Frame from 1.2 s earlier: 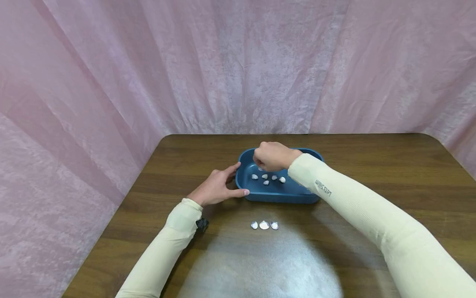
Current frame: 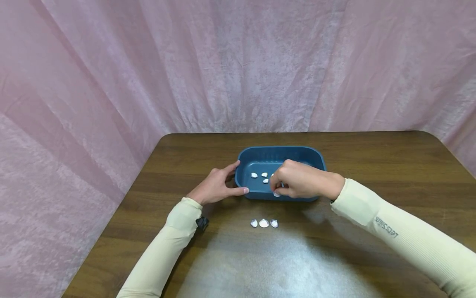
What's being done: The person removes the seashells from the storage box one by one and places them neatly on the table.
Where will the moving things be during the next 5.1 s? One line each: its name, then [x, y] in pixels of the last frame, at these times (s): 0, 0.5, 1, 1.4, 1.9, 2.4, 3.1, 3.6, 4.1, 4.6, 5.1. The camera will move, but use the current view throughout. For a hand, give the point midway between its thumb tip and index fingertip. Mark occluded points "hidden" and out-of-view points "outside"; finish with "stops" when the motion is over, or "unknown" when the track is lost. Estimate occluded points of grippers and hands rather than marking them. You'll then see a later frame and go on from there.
purple seashell: [277, 195] [281, 205] [285, 218] [285, 223] stops
right hand: [272, 194] [278, 203] [284, 215] [284, 220] [283, 221] [281, 220] [281, 221] [282, 206] [279, 185] [272, 166] [271, 162]

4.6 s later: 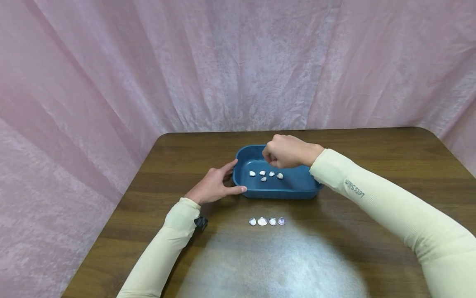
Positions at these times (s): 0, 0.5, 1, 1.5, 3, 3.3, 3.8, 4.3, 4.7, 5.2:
small white seashell: [271, 174] [271, 174] [271, 174] [271, 175] hidden hidden [285, 188] [287, 203] [290, 210] [292, 220]
right hand: [270, 165] [269, 161] [268, 169] [268, 175] [271, 168] [275, 174] [281, 187] [284, 200] [288, 208] [291, 217]

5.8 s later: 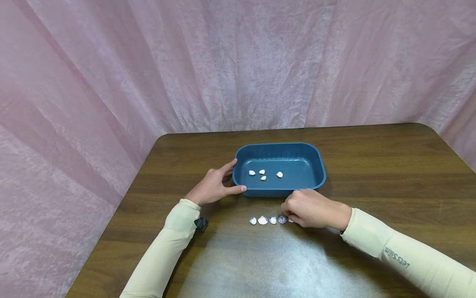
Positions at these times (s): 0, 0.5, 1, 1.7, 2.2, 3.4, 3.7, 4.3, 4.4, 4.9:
right hand: [290, 217] [290, 218] [289, 216] [283, 200] [279, 183] [274, 173] [274, 174] [274, 168] [275, 167] [270, 170]

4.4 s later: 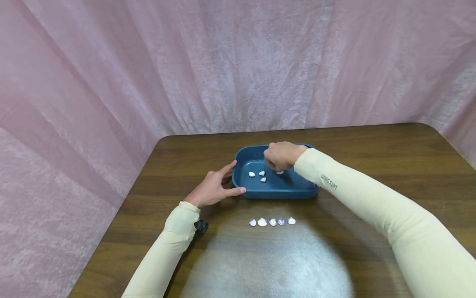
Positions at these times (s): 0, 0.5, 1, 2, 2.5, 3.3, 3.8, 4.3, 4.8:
cream-white seashell: [280, 172] [273, 174] [264, 183] [256, 227] [254, 233] stops
right hand: [275, 169] [270, 172] [260, 181] [252, 225] [250, 229] [250, 221] [254, 195] [256, 172] [258, 174]

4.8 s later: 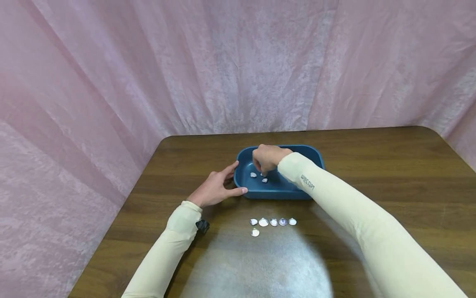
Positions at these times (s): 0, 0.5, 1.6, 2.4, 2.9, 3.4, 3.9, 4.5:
white seashell: [263, 174] [262, 174] hidden [268, 174] [267, 186] [264, 205] [263, 218] [267, 230]
right hand: [259, 174] [260, 176] [260, 170] [263, 170] [262, 184] [261, 202] [261, 214] [263, 226]

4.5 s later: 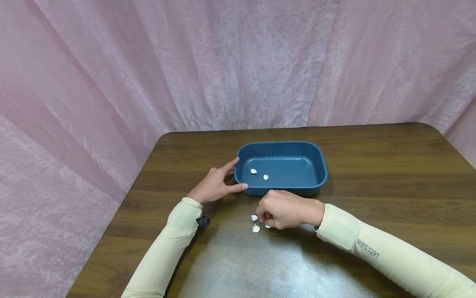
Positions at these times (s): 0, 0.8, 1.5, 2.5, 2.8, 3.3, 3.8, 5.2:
right hand: [264, 222] [263, 225] [261, 225] [264, 196] [264, 179] [263, 172] [263, 175] [260, 169]

